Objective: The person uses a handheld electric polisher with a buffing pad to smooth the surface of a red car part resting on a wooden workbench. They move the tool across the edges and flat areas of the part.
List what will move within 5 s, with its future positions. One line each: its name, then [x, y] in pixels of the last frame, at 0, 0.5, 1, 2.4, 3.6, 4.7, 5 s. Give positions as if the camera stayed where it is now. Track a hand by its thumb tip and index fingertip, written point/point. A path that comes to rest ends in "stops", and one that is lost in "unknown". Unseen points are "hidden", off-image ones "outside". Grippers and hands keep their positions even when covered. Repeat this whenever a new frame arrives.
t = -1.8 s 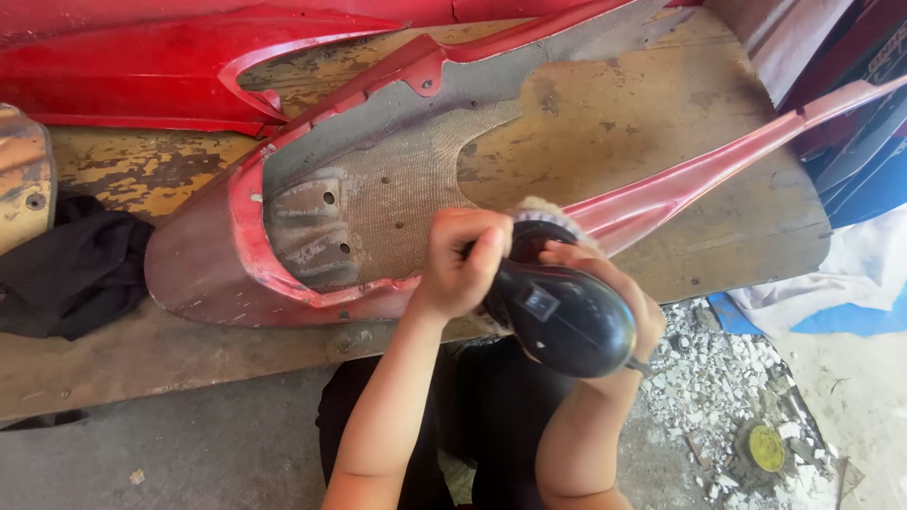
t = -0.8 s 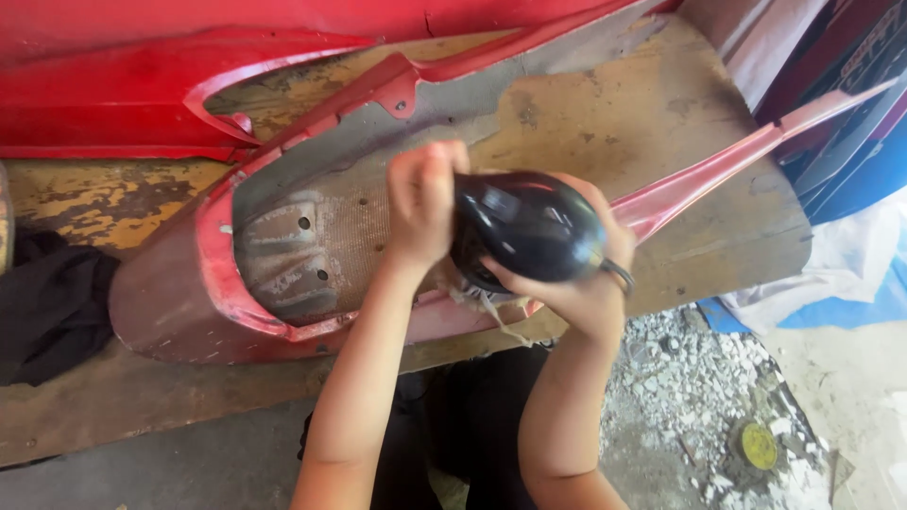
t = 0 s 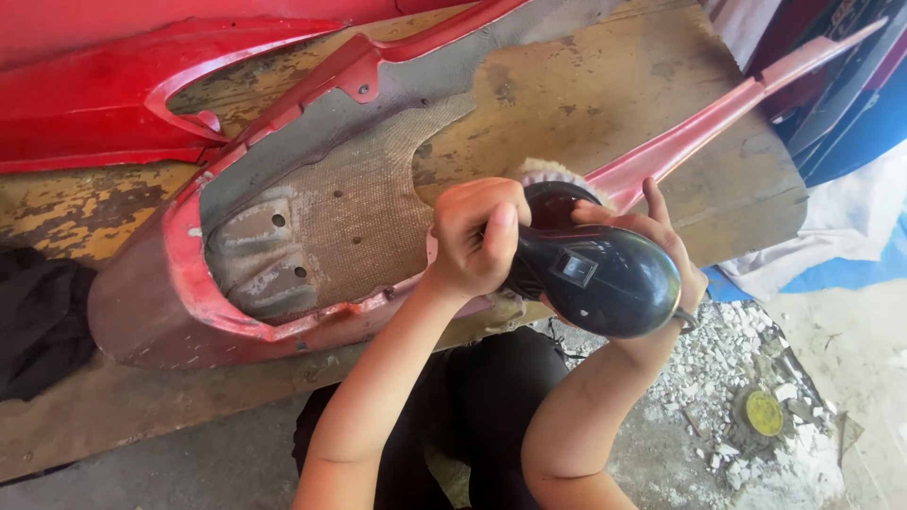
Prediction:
black electric polisher with buffing pad: [578, 262] [633, 270] [625, 272] [592, 258] [639, 281] [641, 288] [637, 302]
left hand: [515, 205]/[512, 224] [582, 220]/[573, 231] [575, 226]/[559, 239] [532, 193]/[517, 213] [591, 220]/[569, 240] [587, 208]/[580, 232] [606, 237]/[593, 262]
right hand: [571, 260]/[611, 226] [627, 261]/[671, 239] [594, 287]/[655, 236] [605, 247]/[627, 233] [607, 298]/[673, 247] [606, 311]/[668, 263] [601, 329]/[656, 269]

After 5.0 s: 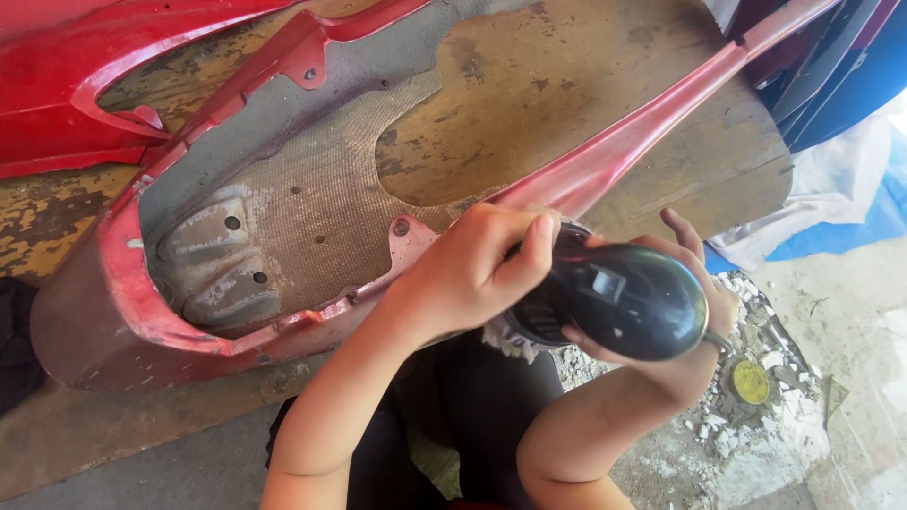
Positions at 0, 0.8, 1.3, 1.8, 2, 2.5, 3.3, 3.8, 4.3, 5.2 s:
black electric polisher with buffing pad: [595, 292] [583, 250] [604, 230] [614, 229] [664, 201] [657, 231] [678, 201] [692, 223] [695, 224] [710, 164]
left hand: [555, 229]/[548, 253] [523, 187]/[512, 208] [557, 149]/[539, 174] [581, 154]/[547, 183] [643, 102]/[618, 132] [642, 169]/[602, 189] [654, 130]/[622, 154] [672, 163]/[631, 180] [672, 162]/[627, 180] [682, 79]/[651, 110]
right hand: [563, 321]/[615, 255] [592, 235]/[618, 225] [597, 221]/[636, 213] [564, 251]/[647, 196] [598, 217]/[711, 160] [605, 252]/[718, 206] [626, 219]/[740, 167] [633, 239]/[741, 199] [640, 243]/[747, 200] [649, 190]/[770, 127]

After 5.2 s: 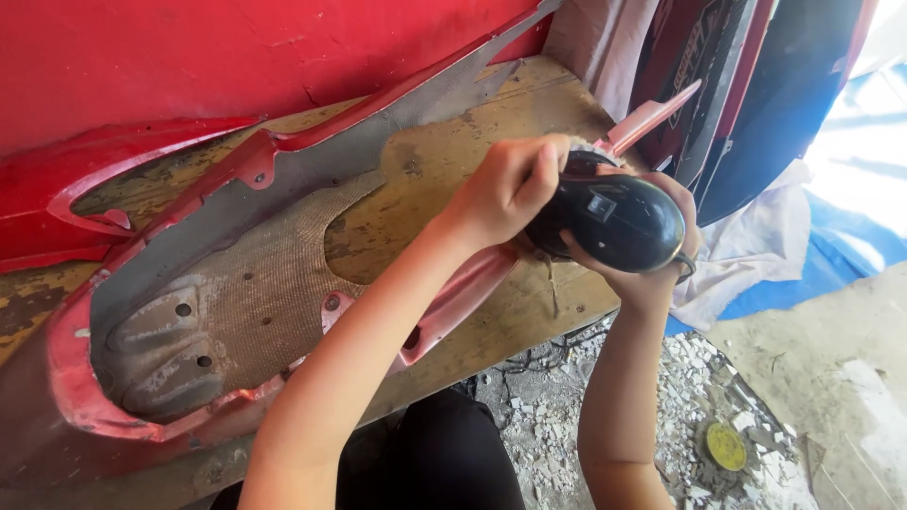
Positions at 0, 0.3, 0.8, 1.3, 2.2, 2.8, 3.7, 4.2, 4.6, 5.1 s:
black electric polisher with buffing pad: [604, 213] [643, 252] [635, 211] [634, 199] [683, 198] [709, 207] [721, 186] [705, 170] [672, 182] [673, 178]
left hand: [558, 149]/[548, 173] [623, 201]/[608, 211] [603, 149]/[598, 165] [603, 131]/[612, 158] [677, 135]/[669, 144] [717, 151]/[695, 158] [753, 102]/[713, 120] [721, 96]/[706, 113] [671, 115]/[657, 123] [654, 109]/[624, 140]
right hand: [567, 238]/[647, 180] [598, 271]/[679, 226] [593, 235]/[676, 171] [598, 225]/[679, 163] [642, 209]/[728, 162] [659, 216]/[737, 192] [666, 199]/[741, 186] [653, 172]/[760, 141] [623, 191]/[721, 155] [626, 205]/[718, 147]

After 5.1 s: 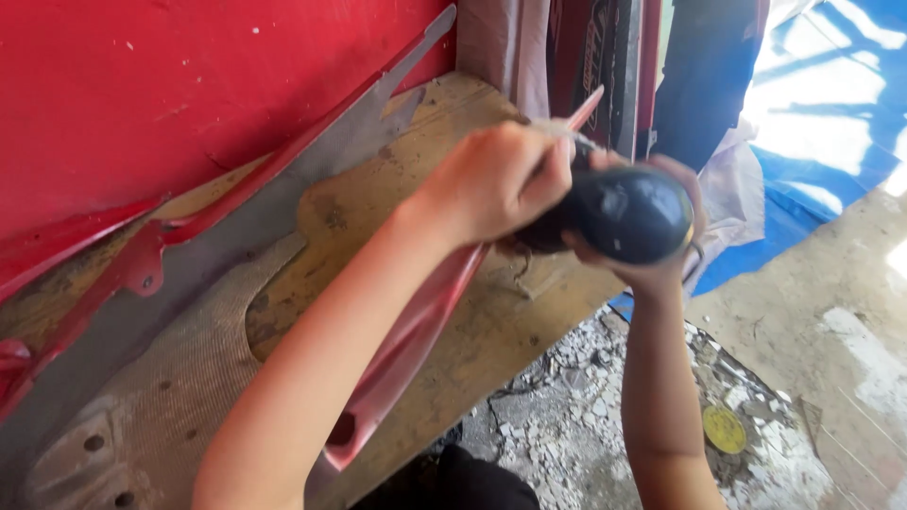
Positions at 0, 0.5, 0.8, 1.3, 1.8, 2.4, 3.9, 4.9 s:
black electric polisher with buffing pad: [607, 207] [577, 197] [570, 188] [600, 195] [637, 201] [668, 193] [674, 193] [647, 237]
left hand: [565, 147]/[548, 176] [519, 137]/[504, 172] [517, 131]/[503, 162] [573, 146]/[563, 154] [617, 139]/[610, 152] [659, 132]/[639, 152] [686, 133]/[667, 153] [700, 209]/[656, 206]
right hand: [568, 239]/[647, 164] [544, 236]/[611, 156] [532, 213]/[596, 150] [560, 219]/[640, 167] [593, 221]/[686, 167] [623, 213]/[675, 155] [622, 209]/[693, 172] [610, 235]/[670, 224]

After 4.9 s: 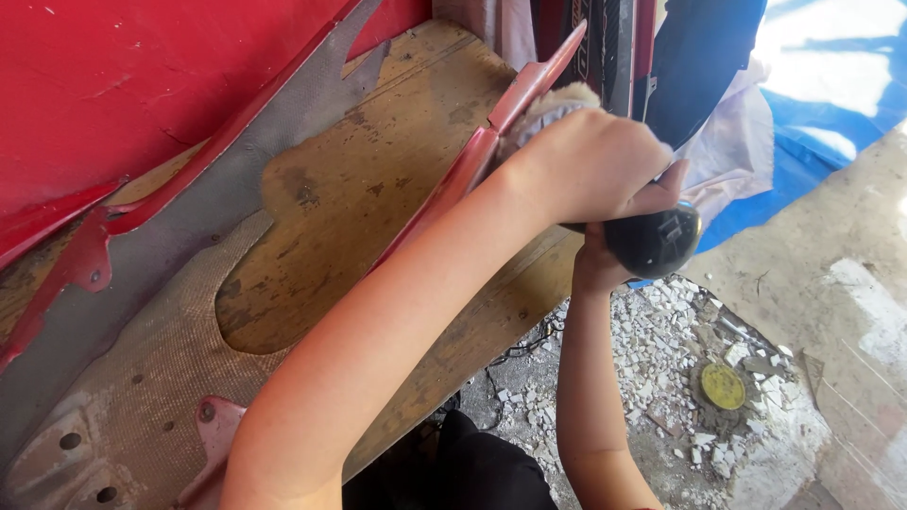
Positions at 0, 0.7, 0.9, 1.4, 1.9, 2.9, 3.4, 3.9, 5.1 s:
black electric polisher with buffing pad: [624, 213] [616, 217] [586, 237] [577, 241] [559, 239] [431, 216] [375, 208] [367, 219] [343, 283]
left hand: [676, 185]/[629, 181] [694, 187]/[612, 194] [664, 220]/[598, 224] [649, 228]/[587, 228] [585, 207]/[549, 214] [337, 152]/[359, 196] [252, 144]/[306, 181] [242, 163]/[296, 190] [217, 241]/[271, 255]
right hand: [587, 208]/[653, 194] [585, 228]/[644, 198] [571, 255]/[616, 219] [567, 265]/[613, 224] [543, 254]/[594, 208] [426, 241]/[487, 156] [362, 238]/[395, 148] [366, 240]/[408, 158] [347, 308]/[378, 210]

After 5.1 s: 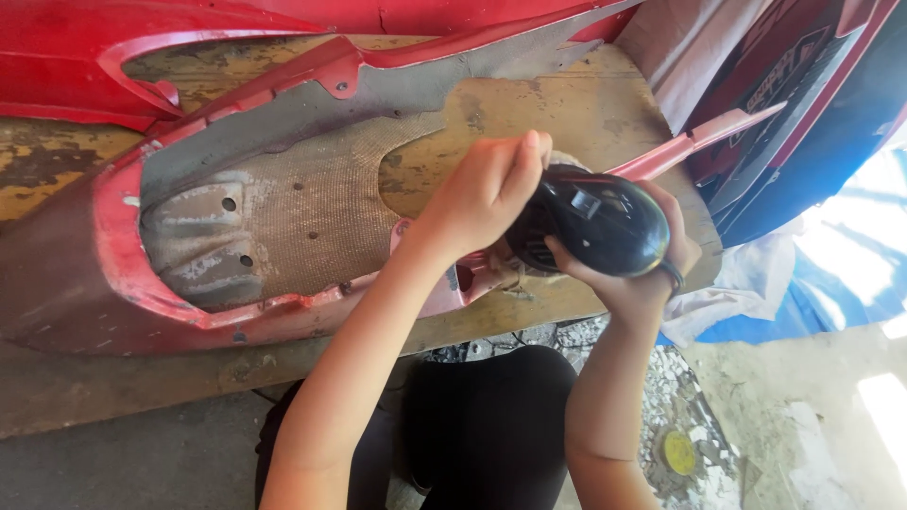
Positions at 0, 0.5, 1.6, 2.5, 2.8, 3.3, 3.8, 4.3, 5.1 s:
black electric polisher with buffing pad: [581, 221] [567, 224] [590, 263] [577, 298] [593, 303] [604, 295] [616, 286] [600, 268] [465, 212]
left hand: [538, 137]/[532, 171] [529, 133]/[523, 176] [576, 183]/[552, 216] [574, 226]/[540, 258] [590, 230]/[554, 263] [591, 216]/[572, 248] [597, 205]/[582, 232] [576, 195]/[593, 219] [372, 153]/[402, 185]
right hand: [553, 243]/[631, 182] [541, 246]/[607, 186] [562, 277]/[629, 226] [574, 320]/[631, 255] [581, 322]/[635, 269] [584, 305]/[655, 259] [583, 291]/[666, 257] [563, 276]/[654, 229] [438, 235]/[495, 163]

